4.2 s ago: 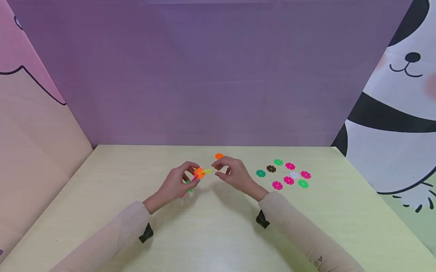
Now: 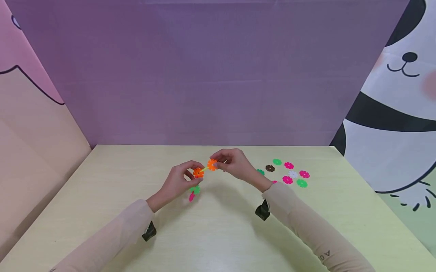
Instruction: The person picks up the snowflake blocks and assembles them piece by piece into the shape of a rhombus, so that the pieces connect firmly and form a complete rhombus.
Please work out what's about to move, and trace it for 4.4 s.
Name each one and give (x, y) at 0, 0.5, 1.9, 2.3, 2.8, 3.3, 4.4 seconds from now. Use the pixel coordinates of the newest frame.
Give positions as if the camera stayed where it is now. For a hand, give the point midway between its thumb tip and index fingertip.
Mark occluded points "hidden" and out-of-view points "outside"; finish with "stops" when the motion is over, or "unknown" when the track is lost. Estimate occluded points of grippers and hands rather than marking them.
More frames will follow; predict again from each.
orange snowflake block: (213, 165) (212, 166) (209, 169) (208, 168) (204, 165) (204, 164) hidden

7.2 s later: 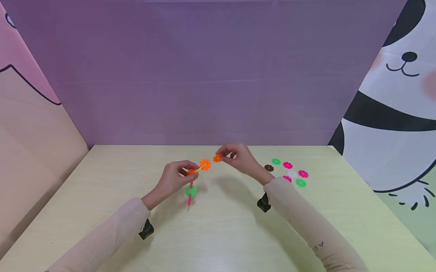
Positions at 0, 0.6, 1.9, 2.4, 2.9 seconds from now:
orange snowflake block: (218, 158) (215, 161) (213, 165) stops
right hand: (226, 157) (223, 160) (221, 164) stops

